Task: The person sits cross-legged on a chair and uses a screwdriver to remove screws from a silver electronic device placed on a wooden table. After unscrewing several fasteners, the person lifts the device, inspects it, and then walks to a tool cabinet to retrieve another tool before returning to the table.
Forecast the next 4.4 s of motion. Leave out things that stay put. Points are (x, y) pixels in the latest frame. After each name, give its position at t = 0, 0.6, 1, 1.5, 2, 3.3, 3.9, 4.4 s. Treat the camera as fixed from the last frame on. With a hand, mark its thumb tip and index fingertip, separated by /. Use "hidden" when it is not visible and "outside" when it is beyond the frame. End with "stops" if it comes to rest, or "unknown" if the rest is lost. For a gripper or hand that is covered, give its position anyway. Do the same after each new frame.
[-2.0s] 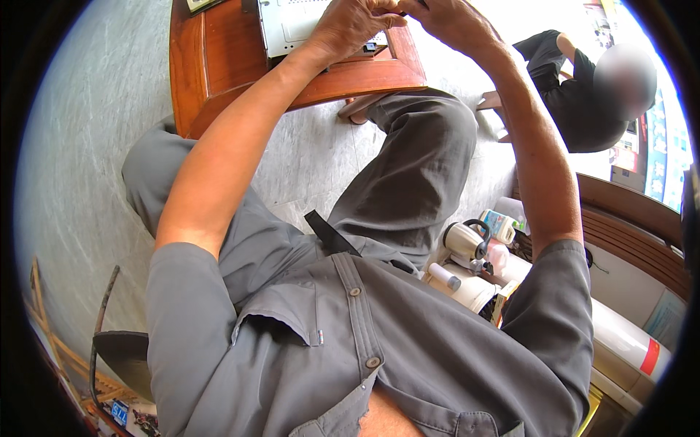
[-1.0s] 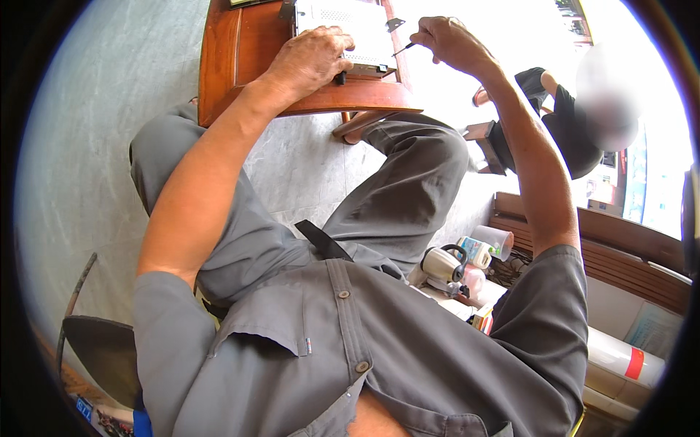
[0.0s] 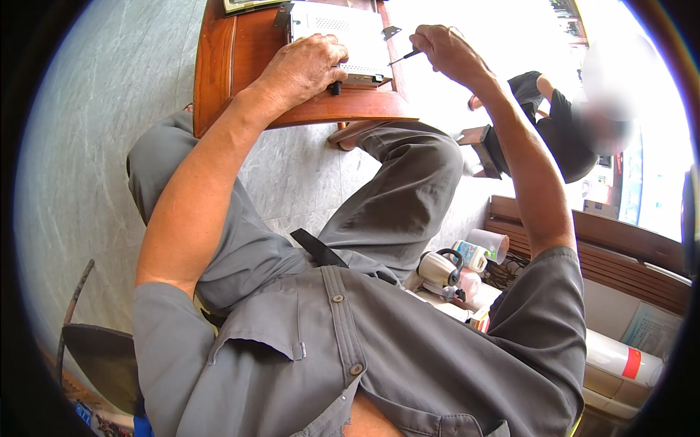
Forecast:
left hand: (342, 71)/(339, 58) (342, 73)/(339, 57) (340, 72)/(338, 58) (341, 74)/(339, 59) (344, 74)/(343, 60) (377, 56)/(373, 50) (363, 54)/(364, 49) (364, 63)/(363, 57)
right hand: (407, 36)/(417, 45) (411, 35)/(411, 40) (409, 41)/(408, 40) (413, 41)/(407, 39) (414, 35)/(405, 30) (398, 37)/(398, 29) (412, 29)/(405, 33) (408, 42)/(406, 36)

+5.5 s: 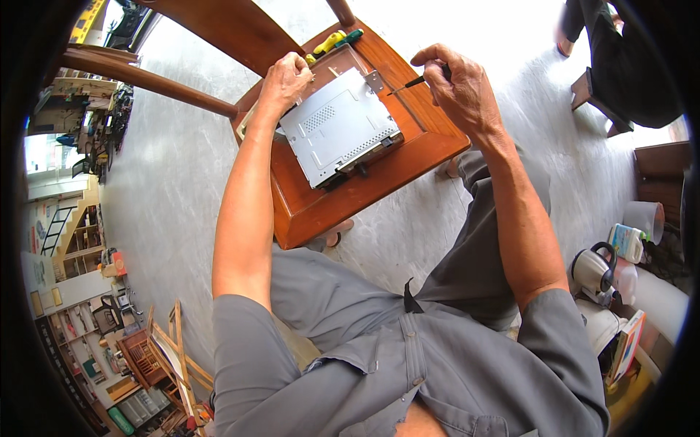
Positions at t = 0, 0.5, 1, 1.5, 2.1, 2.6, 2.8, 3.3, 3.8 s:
small black precision screwdriver: (415, 82) (423, 96) (421, 122) (428, 127) (420, 130) (424, 135) (426, 137) (427, 137) (427, 130)
silver metal electronic device: (339, 127) (339, 127) (341, 122) (343, 121) stops
left hand: (309, 69)/(302, 71) (339, 89)/(316, 68) (364, 160)/(337, 101) (370, 160)/(351, 105) (378, 159)/(360, 106) (374, 161)/(357, 108) stops
right hand: (428, 65)/(419, 64) (433, 88)/(428, 87) (429, 122)/(430, 120) (448, 133)/(433, 124) (418, 132)/(421, 133) (422, 135)/(423, 136) (426, 136)/(426, 139) (426, 138)/(427, 139) (426, 132)/(427, 126)

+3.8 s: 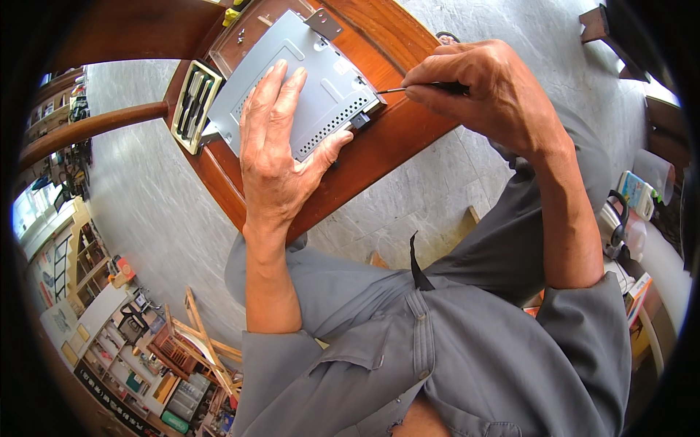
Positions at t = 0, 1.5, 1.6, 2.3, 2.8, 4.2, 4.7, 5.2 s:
small black precision screwdriver: (422, 87) (391, 87) (389, 85) (382, 87) (377, 82) (320, 139) (320, 141) (321, 131)
silver metal electronic device: (295, 90) (295, 100) (294, 99) (301, 102) (286, 114) (290, 94) stops
left hand: (348, 137)/(306, 74) (296, 88)/(238, 57) (295, 85)/(237, 57) (287, 73)/(243, 53) (238, 138)/(226, 129) (297, 163)/(253, 137) (291, 159)/(254, 140) (293, 159)/(269, 151)
right hand: (421, 92)/(421, 81) (412, 86)/(413, 81) (408, 87)/(407, 80) (394, 90)/(382, 82) (375, 99)/(373, 88) (328, 146)/(335, 133) (326, 147)/(332, 136) (329, 141)/(336, 132)

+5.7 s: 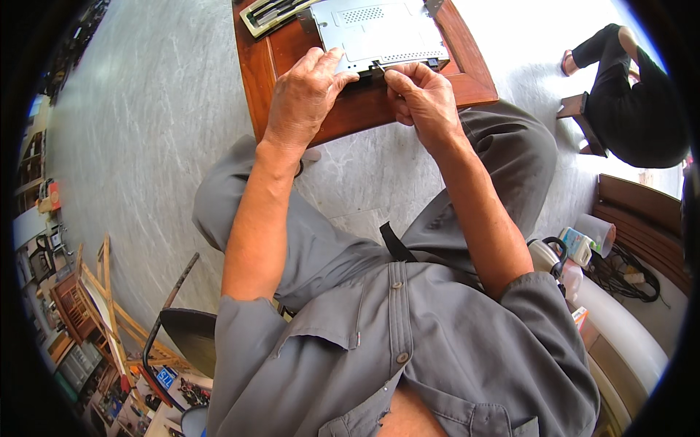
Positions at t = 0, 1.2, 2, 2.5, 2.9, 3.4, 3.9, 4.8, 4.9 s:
left hand: (353, 73)/(345, 52) (357, 70)/(352, 57) (356, 73)/(335, 75) (362, 75)/(335, 72) (364, 76)/(336, 79) (359, 75)/(349, 51) (355, 71)/(331, 37) (340, 73)/(324, 75) (339, 72)/(330, 81)
right hand: (389, 73)/(389, 76) (393, 65)/(395, 63) (391, 78)/(399, 87) (383, 74)/(395, 82) (384, 73)/(394, 83) (376, 75)/(389, 84) (368, 71)/(379, 84) (364, 71)/(366, 75) (363, 72)/(366, 76)

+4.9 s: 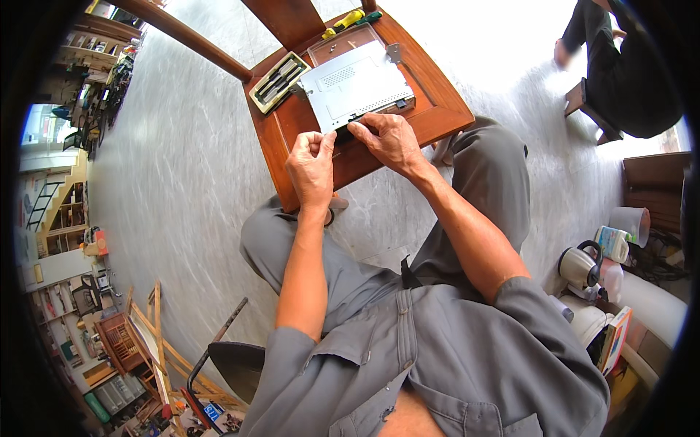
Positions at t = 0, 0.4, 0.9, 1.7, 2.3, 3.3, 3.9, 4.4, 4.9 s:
small black precision screwdriver: hidden (359, 121) (356, 124) (409, 103) (411, 101) (408, 102) (398, 132) (389, 131) (381, 133)
left hand: (331, 132)/(327, 141) (317, 131)/(330, 135) (326, 136)/(337, 130) (323, 140)/(341, 127) (323, 141)/(341, 126) (323, 140)/(340, 126) (325, 143)/(341, 125) stops
right hand: (351, 127)/(357, 129) (352, 128)/(357, 127) (361, 127)/(366, 129) (412, 107)/(417, 107) (411, 106)/(416, 107) (412, 107)/(422, 115) (393, 112)/(391, 120) (391, 108)/(383, 114) (389, 108)/(379, 115)

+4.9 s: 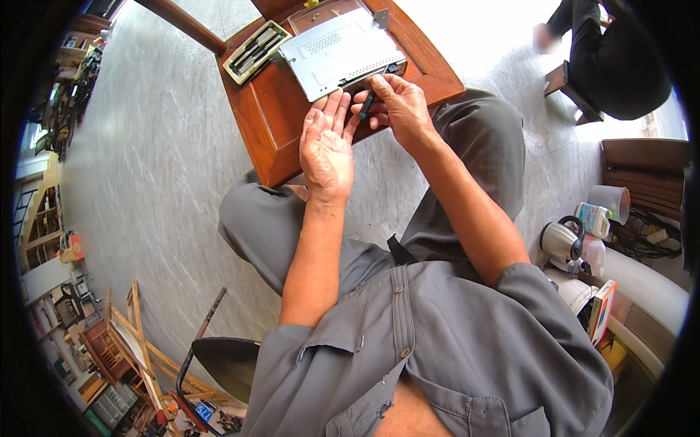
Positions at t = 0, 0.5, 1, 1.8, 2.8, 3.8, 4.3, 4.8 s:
small black precision screwdriver: (367, 102) (403, 104) (406, 63) hidden (376, 26) (387, 36) (368, 53) (362, 52)
silver metal electronic device: (341, 54) (338, 58) (334, 58) (329, 66) (322, 68) (319, 70) (308, 75) (308, 73)
left hand: (313, 111)/(329, 93) (314, 114)/(319, 98) (310, 116)/(317, 99) (295, 116)/(308, 111) (291, 126)/(312, 119) (284, 123)/(291, 118) (268, 124)/(275, 121) (269, 125)/(274, 120)
right hand: (376, 76)/(366, 84) (391, 79)/(389, 90) (406, 62)/(411, 62) (407, 91)/(398, 79) (374, 36)/(377, 33) (390, 32)/(386, 34) (379, 48)/(372, 50) (371, 49)/(366, 49)

